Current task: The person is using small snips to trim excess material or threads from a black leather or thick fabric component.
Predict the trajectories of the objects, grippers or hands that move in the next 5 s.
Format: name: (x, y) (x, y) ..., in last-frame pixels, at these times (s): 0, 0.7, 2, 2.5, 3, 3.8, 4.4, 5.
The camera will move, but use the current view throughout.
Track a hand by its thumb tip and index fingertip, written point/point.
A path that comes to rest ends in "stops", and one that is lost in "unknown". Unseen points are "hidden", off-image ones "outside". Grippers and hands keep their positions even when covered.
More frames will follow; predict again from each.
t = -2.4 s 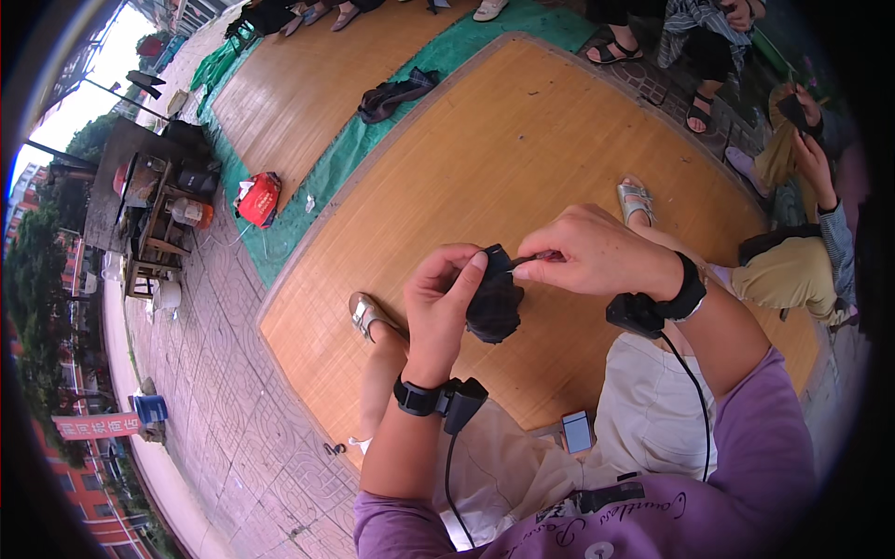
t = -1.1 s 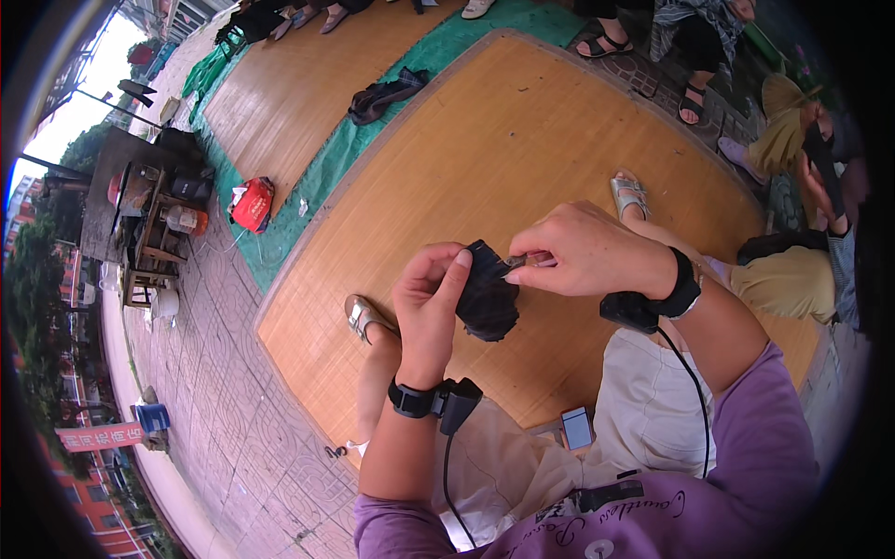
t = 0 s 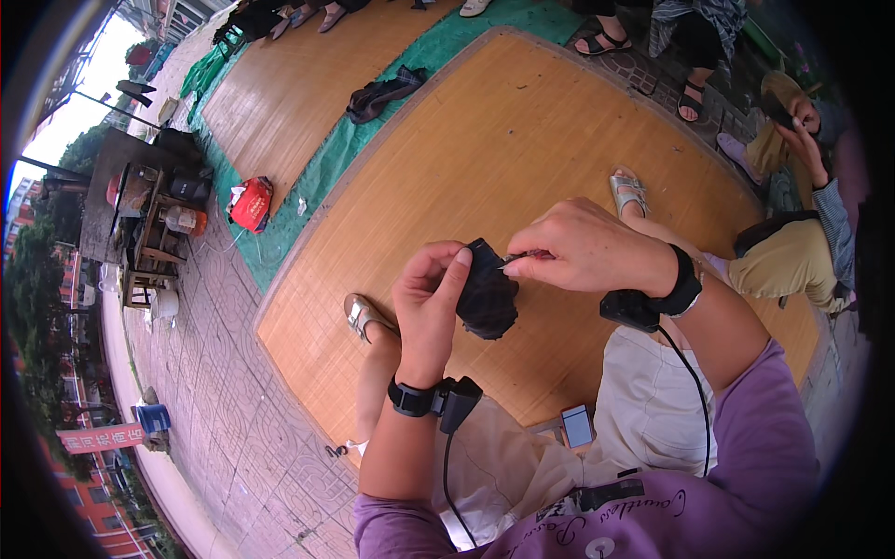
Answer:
left hand: (464, 254)/(468, 250) (465, 252)/(467, 247) (462, 258)/(466, 255) (454, 248)/(458, 244) (444, 251)/(449, 246) (447, 249)/(451, 246) stops
right hand: (518, 269)/(550, 265) (517, 268)/(542, 265) (516, 274)/(533, 268) (516, 260)/(530, 259) (516, 268)/(531, 265) (524, 267)/(543, 259) (524, 275)/(547, 268) (526, 278)/(544, 273)

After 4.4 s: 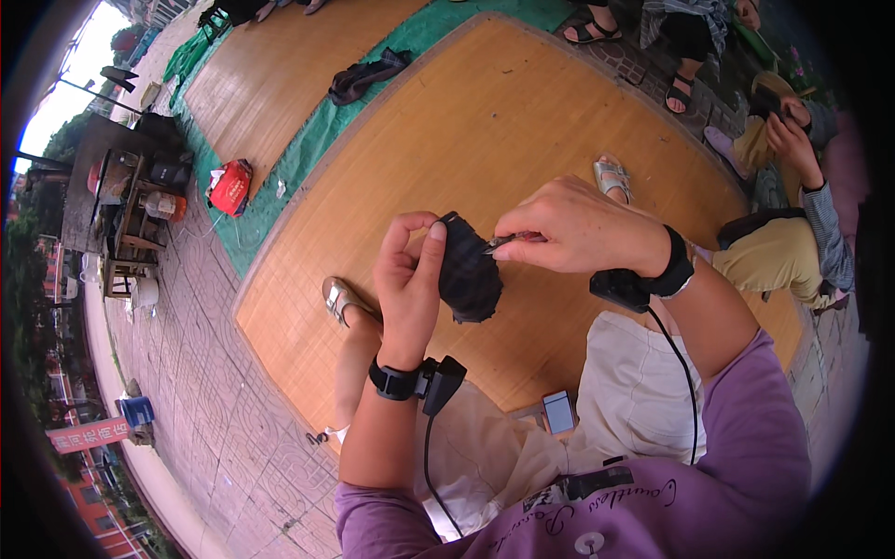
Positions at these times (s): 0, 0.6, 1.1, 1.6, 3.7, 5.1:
dark plaid fabric piece: (468, 271) (469, 272) (453, 270) (460, 279) (523, 151) (476, 274)
small red-handled thread snips: (512, 239) (510, 245) (504, 235) (505, 231) hidden (501, 220)
left hand: (440, 227)/(441, 222) (435, 227)/(437, 223) (423, 228)/(424, 224) (436, 226)/(439, 223) (527, 163)/(505, 158) (445, 249)/(438, 245)
right hand: (508, 253)/(532, 247) (510, 256)/(529, 252) (510, 249)/(526, 242) (513, 243)/(528, 229) (551, 187)/(542, 165) (493, 234)/(499, 222)

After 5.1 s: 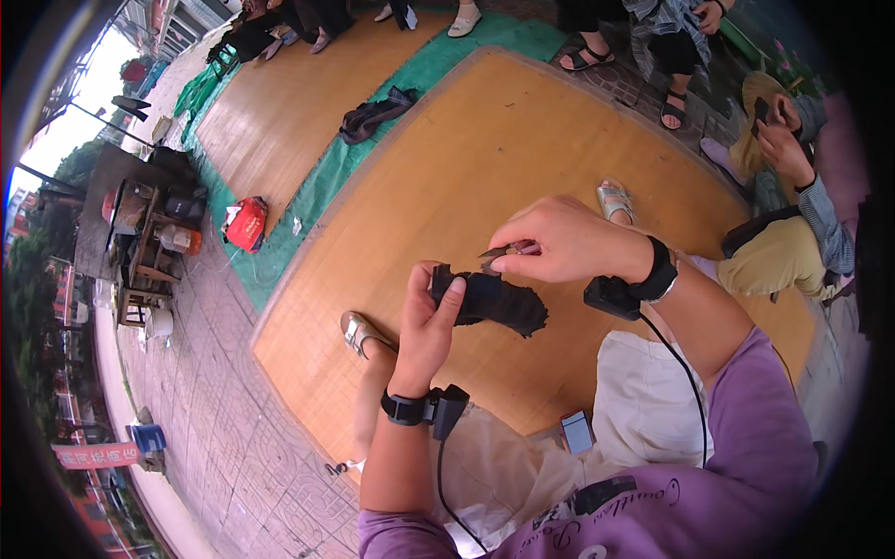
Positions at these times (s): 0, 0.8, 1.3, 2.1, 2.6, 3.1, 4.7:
dark plaid fabric piece: (489, 300) (494, 306) (492, 306) (493, 304) (480, 283) (483, 300) (461, 287)
small red-handled thread snips: (509, 250) (510, 267) (510, 266) (511, 264) (504, 196) (504, 263) (502, 233)
left hand: (460, 279)/(453, 276) (475, 278)/(466, 277) (475, 278)/(468, 278) (469, 274)/(468, 274) (442, 266)/(457, 260) (451, 267)/(455, 268) (430, 262)/(433, 247)
right hand: (503, 263)/(508, 251) (508, 283)/(522, 275) unknown

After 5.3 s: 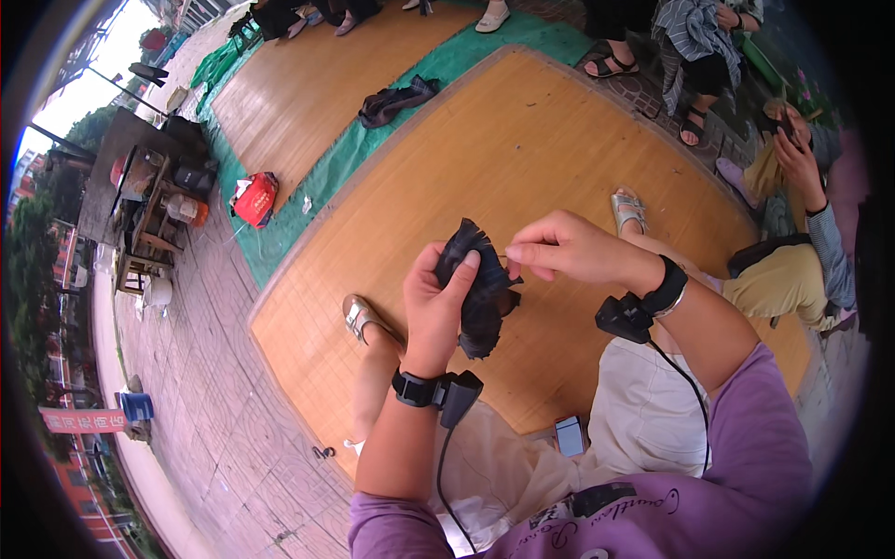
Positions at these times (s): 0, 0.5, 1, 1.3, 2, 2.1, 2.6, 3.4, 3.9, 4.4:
dark plaid fabric piece: (481, 288) (484, 290) (489, 290) (488, 291) (487, 291) (487, 291) (485, 289) (539, 250) (517, 246) (504, 261)
small red-handled thread snips: (515, 256) (513, 255) hidden hidden hidden hidden (524, 225) (574, 180) (582, 169) (557, 183)
left hand: (472, 255)/(471, 250) (481, 257)/(477, 256) (490, 260)/(488, 256) (489, 261)/(488, 257) (484, 259)/(485, 253) (484, 258)/(485, 252) (479, 257)/(479, 251) (506, 276)/(508, 269) (458, 244)/(478, 240) (488, 264)/(487, 239)
right hand: (510, 253)/(522, 280) (512, 255)/(527, 278) (512, 262)/(530, 283) (511, 261)/(528, 280) (510, 261)/(525, 278) (510, 258)/(525, 278) (509, 246)/(505, 238) (560, 185)/(554, 174) (564, 167)/(566, 169) (538, 193)/(539, 195)

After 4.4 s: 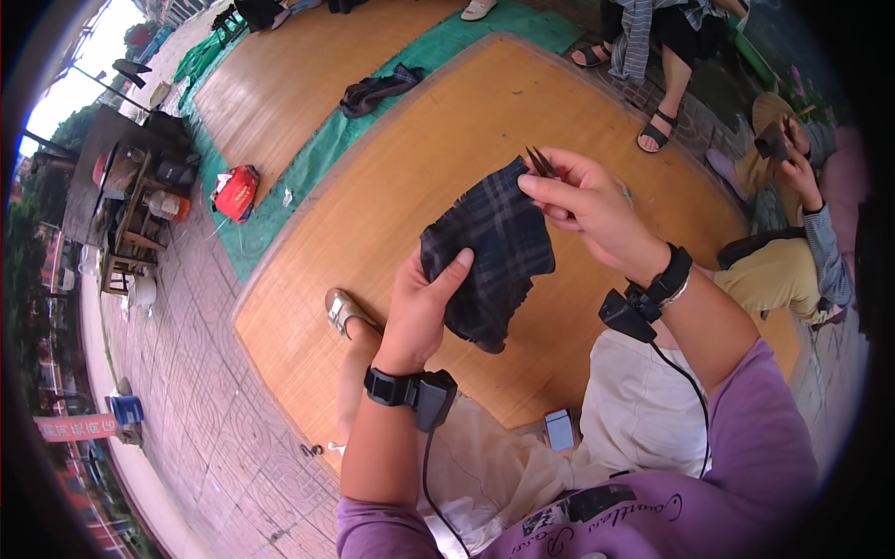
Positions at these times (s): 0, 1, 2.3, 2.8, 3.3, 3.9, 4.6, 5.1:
dark plaid fabric piece: (489, 254) (519, 257) (429, 258) (432, 261) stops
small red-handled thread snips: (547, 170) (577, 142) (494, 285) (492, 291) (490, 293) (490, 293) (496, 289) (498, 290)
left hand: (473, 257)/(471, 230) (516, 312)/(511, 283) (416, 248)/(419, 229) stops
right hand: (526, 181)/(527, 183) (553, 144)/(548, 147) (499, 272)/(503, 303) (497, 285)/(507, 318) (497, 290)/(510, 320) (497, 291)/(512, 318) stops

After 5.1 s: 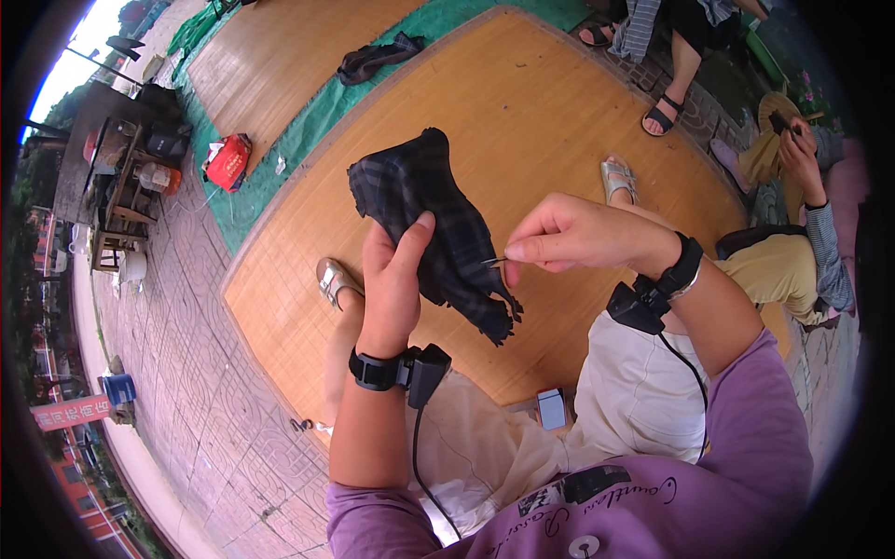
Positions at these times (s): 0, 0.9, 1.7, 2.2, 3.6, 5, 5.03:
dark plaid fabric piece: (435, 231) (448, 219) (437, 211) (425, 215) (433, 218) (452, 217) (448, 217)
small red-handled thread snips: (503, 260) (514, 257) (529, 189) (496, 209) (499, 182) (513, 194) (504, 197)
left hand: (424, 218)/(429, 197) (427, 208)/(427, 191) (422, 210)/(416, 190) (387, 220)/(396, 185) (385, 214)/(402, 188) (418, 199)/(432, 181) (418, 199)/(431, 182)
right hand: (509, 259)/(522, 286) (522, 257)/(534, 284) (520, 193)/(531, 230) (485, 175)/(486, 235) (500, 160)/(489, 205) (513, 165)/(510, 216) (508, 169)/(505, 220)

